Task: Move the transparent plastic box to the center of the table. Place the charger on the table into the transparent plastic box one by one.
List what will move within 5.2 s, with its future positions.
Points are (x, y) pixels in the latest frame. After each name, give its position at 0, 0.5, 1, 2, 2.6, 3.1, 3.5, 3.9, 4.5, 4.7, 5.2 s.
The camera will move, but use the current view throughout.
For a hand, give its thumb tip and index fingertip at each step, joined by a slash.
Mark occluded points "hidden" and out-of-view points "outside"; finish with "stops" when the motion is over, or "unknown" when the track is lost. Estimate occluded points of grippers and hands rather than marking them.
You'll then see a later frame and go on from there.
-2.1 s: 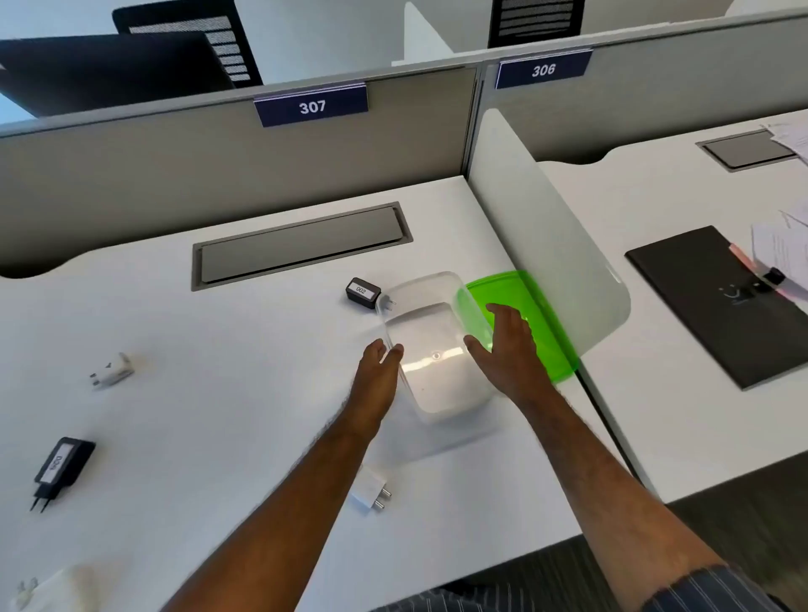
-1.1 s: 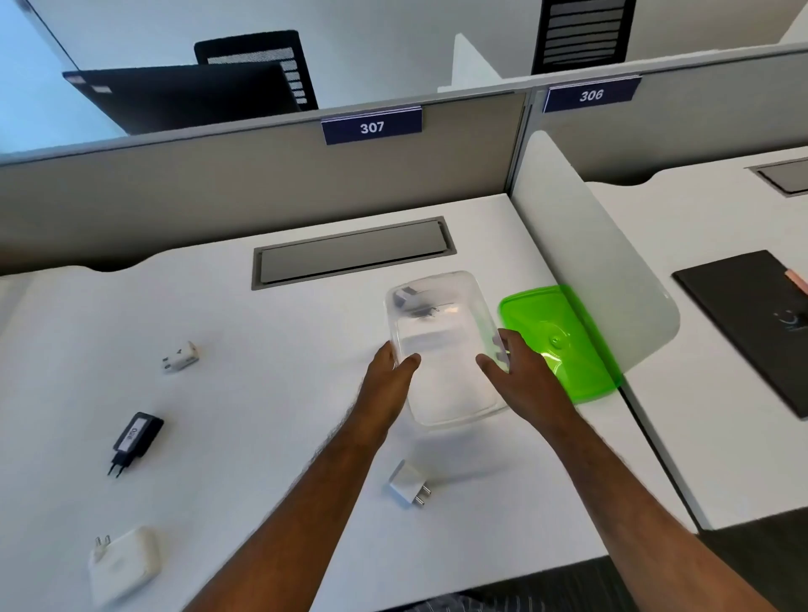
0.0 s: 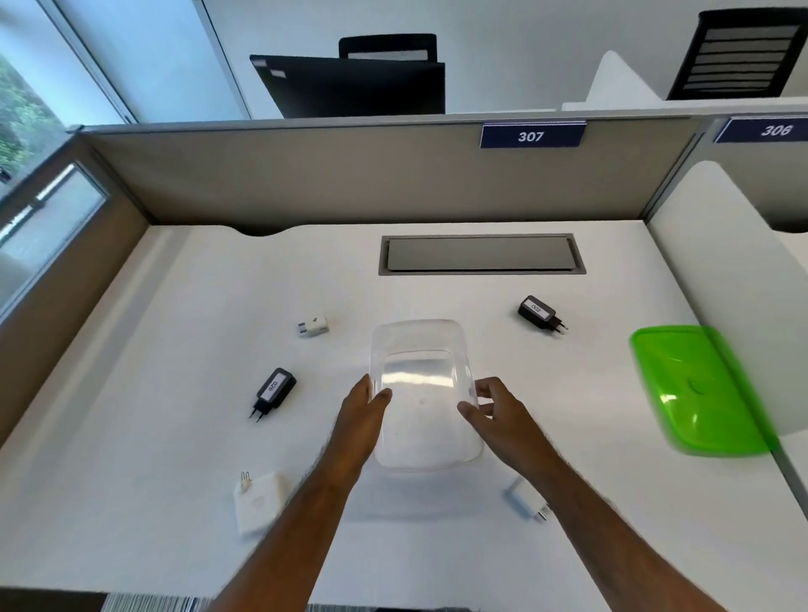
transparent plastic box: (423, 394) (407, 410) stops
large white square charger: (259, 502) (259, 502) (259, 502) (259, 502) (260, 503) (257, 476) (319, 430) (384, 398) (383, 443) (383, 446) (382, 454)
left hand: (386, 391)/(392, 381) (372, 407)/(372, 392) (328, 409)/(311, 378) (210, 469)/(187, 445) (211, 476)/(188, 450) (207, 474)/(189, 452) (231, 466)/(209, 445) (281, 451)/(253, 431) stops
right hand: (461, 404)/(471, 395) (443, 421)/(455, 413) (427, 416)/(446, 382) (252, 511)/(253, 454) (264, 532)/(255, 471) (254, 509)/(258, 449) (314, 464)/(323, 405) (376, 429)/(389, 375) (385, 474)/(387, 425) (385, 481)/(386, 429) (381, 472)/(383, 431)

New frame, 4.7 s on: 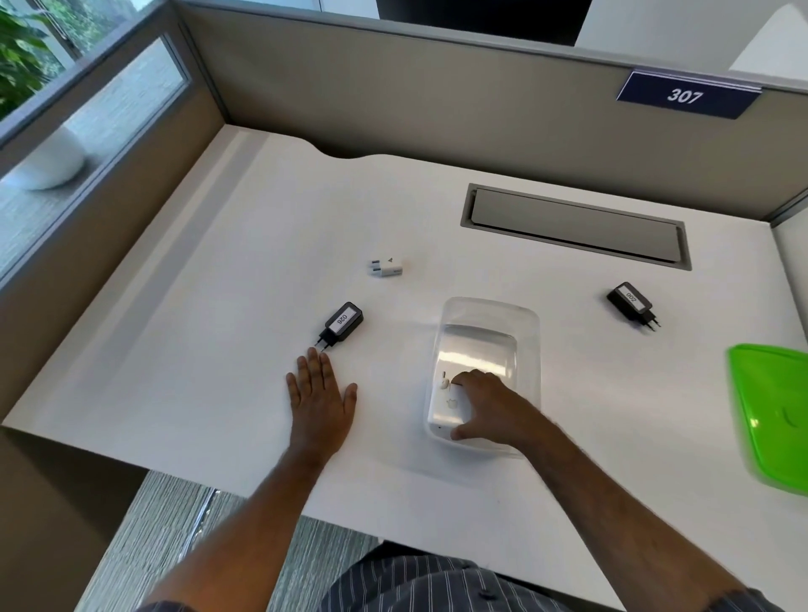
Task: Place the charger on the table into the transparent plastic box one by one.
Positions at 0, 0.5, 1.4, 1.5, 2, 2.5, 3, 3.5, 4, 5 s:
black charger labelled 026: (341, 324) (341, 324) (341, 324) (341, 324) (341, 324) (332, 329) (336, 330) (354, 321) (419, 331) (462, 376)
left hand: (352, 385)/(320, 357) (351, 385)/(320, 358) (326, 384)/(295, 359) (322, 384)/(290, 355) (322, 384)/(289, 354) (321, 384)/(288, 353) (320, 383)/(287, 353) (320, 384)/(287, 355) (322, 386)/(289, 356) (385, 353)/(362, 323)
right hand: (450, 438)/(454, 387) (447, 429)/(451, 389) (429, 363)/(434, 350) (406, 351)/(410, 336) (349, 338)/(340, 306) (346, 330)/(324, 313) (354, 330)/(331, 316) (366, 332)/(358, 306) (431, 344)/(425, 315) (478, 389)/(472, 369)

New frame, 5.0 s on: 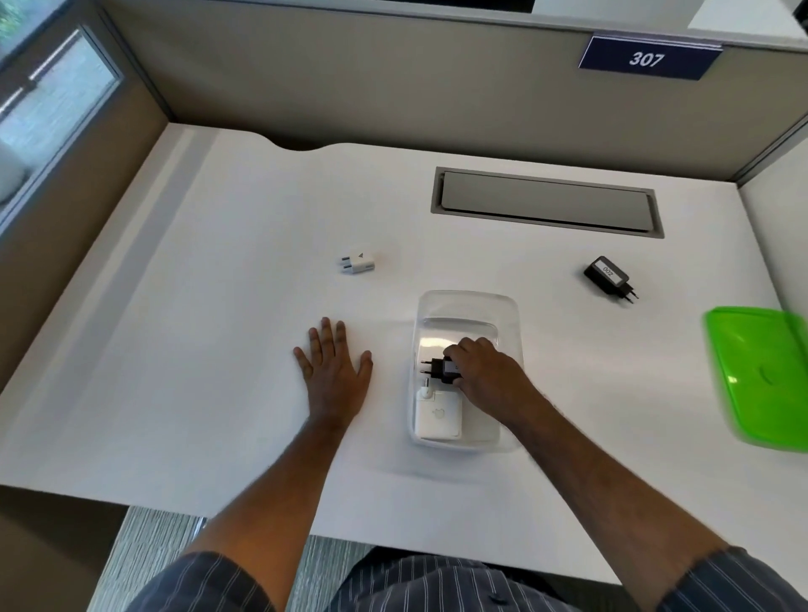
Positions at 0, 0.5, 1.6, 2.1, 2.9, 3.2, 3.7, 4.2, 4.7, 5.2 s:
small white charger with logo: (357, 262) (357, 262) (357, 261) (355, 261) (409, 283) (454, 337) (480, 398) (477, 420) (478, 421) (485, 418)
left hand: (364, 354)/(337, 325) (363, 355)/(336, 326) (362, 354)/(334, 324) (361, 353)/(334, 324) (362, 355)/(335, 327) (363, 354)/(337, 326) (360, 359)/(336, 325) (357, 373)/(335, 338) (357, 380)/(335, 344) (364, 387)/(338, 352)
right hand: (462, 382)/(455, 362) (461, 370)/(446, 352) (364, 273)/(355, 247) (371, 258)/(361, 251) (416, 296)/(412, 269) (456, 350)/(454, 315) (487, 411)/(480, 379) (503, 413)/(484, 399) (480, 404)/(477, 388) (562, 429)/(581, 422)

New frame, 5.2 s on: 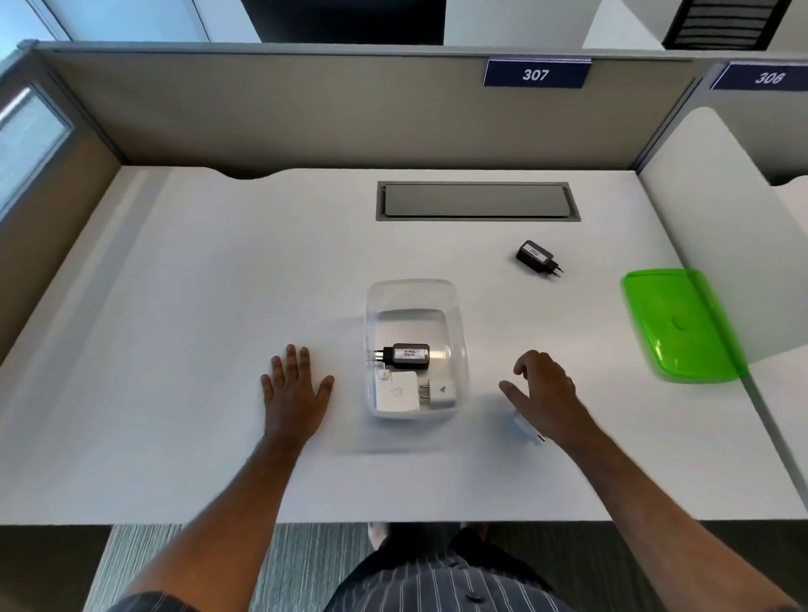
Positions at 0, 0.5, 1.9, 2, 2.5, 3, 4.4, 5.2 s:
small white charger: (528, 427) (526, 417) (390, 330) stops
black charger labelled 002: (538, 257) (538, 257) (538, 257) (538, 257) (538, 257) (538, 257) (531, 255) (506, 267)
left hand: (326, 378)/(300, 351) (328, 380)/(301, 352) (326, 379)/(299, 352) (326, 380)/(299, 353) (326, 380)/(299, 354) (326, 380)/(299, 353) (340, 353)/(323, 329) (337, 349)/(323, 328)
right hand: (505, 387)/(521, 378) (515, 431)/(536, 408) (395, 335)/(400, 318) (394, 335)/(397, 321) (389, 334)/(387, 329) (404, 311)/(403, 306) (533, 268)/(544, 242) (505, 276)/(517, 248)

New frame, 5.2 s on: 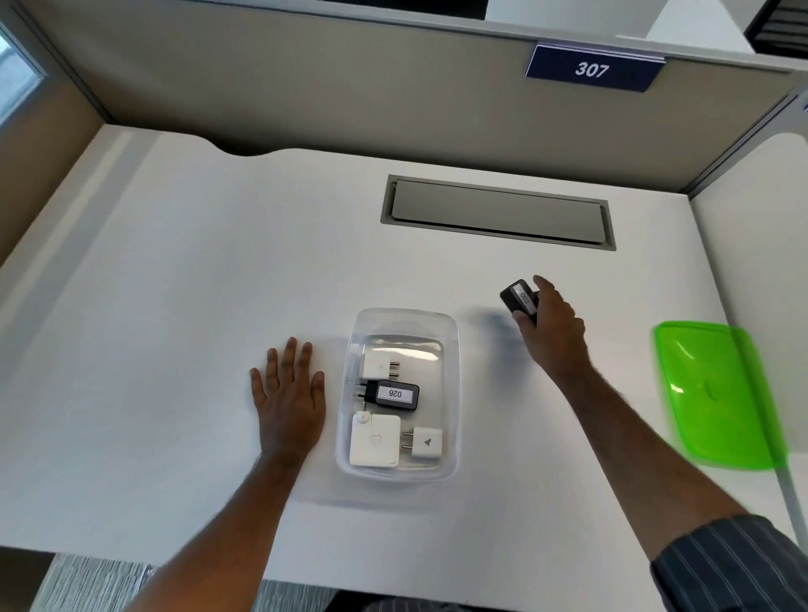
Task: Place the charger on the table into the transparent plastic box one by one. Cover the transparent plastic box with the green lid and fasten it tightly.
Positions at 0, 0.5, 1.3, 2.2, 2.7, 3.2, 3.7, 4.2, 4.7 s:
black charger labelled 002: (521, 300) (465, 327) (409, 352) (405, 351) (414, 357) stops
left hand: (314, 376)/(302, 348) (315, 379)/(302, 348) (306, 391)/(296, 352) (307, 390)/(298, 352) (311, 344)/(306, 317) (457, 353)/(450, 312) (571, 391)/(569, 347) (670, 430)/(661, 383) (703, 410)/(663, 382)
right hand: (518, 315)/(537, 283) (451, 344)/(470, 315) (402, 370)/(417, 355) (397, 363)/(412, 349) (446, 376)/(456, 351) (566, 396)/(588, 365) (673, 434)/(698, 412) (722, 452)/(749, 443) (714, 460)/(730, 443)

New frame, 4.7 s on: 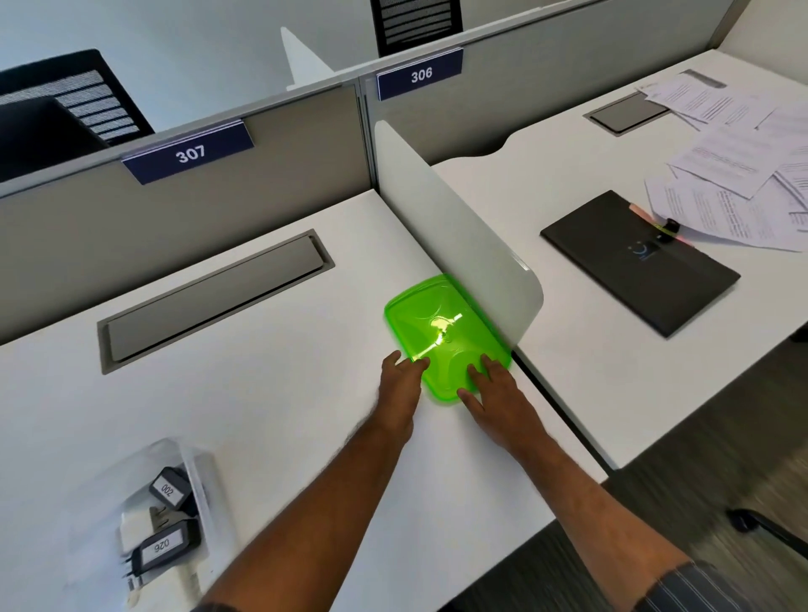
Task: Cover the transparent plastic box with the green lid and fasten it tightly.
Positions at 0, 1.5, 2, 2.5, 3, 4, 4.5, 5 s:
green plastic lid: (446, 336) (295, 395) (202, 491) (162, 544) (145, 549) (170, 539) (182, 533) (176, 536)
left hand: (426, 362)/(403, 355) (200, 440)/(197, 426) (80, 540)/(98, 512) (34, 604)/(65, 569) (60, 571)/(44, 549) (79, 505)/(74, 489) (88, 504)/(85, 484) (82, 536)/(65, 516)
right hand: (462, 392)/(473, 366) (353, 360)/(319, 379) (229, 468)/(233, 439) (187, 508)/(174, 474) (163, 518)/(160, 478) (155, 473)/(179, 459) (152, 427)/(170, 441) (151, 427)/(174, 438)

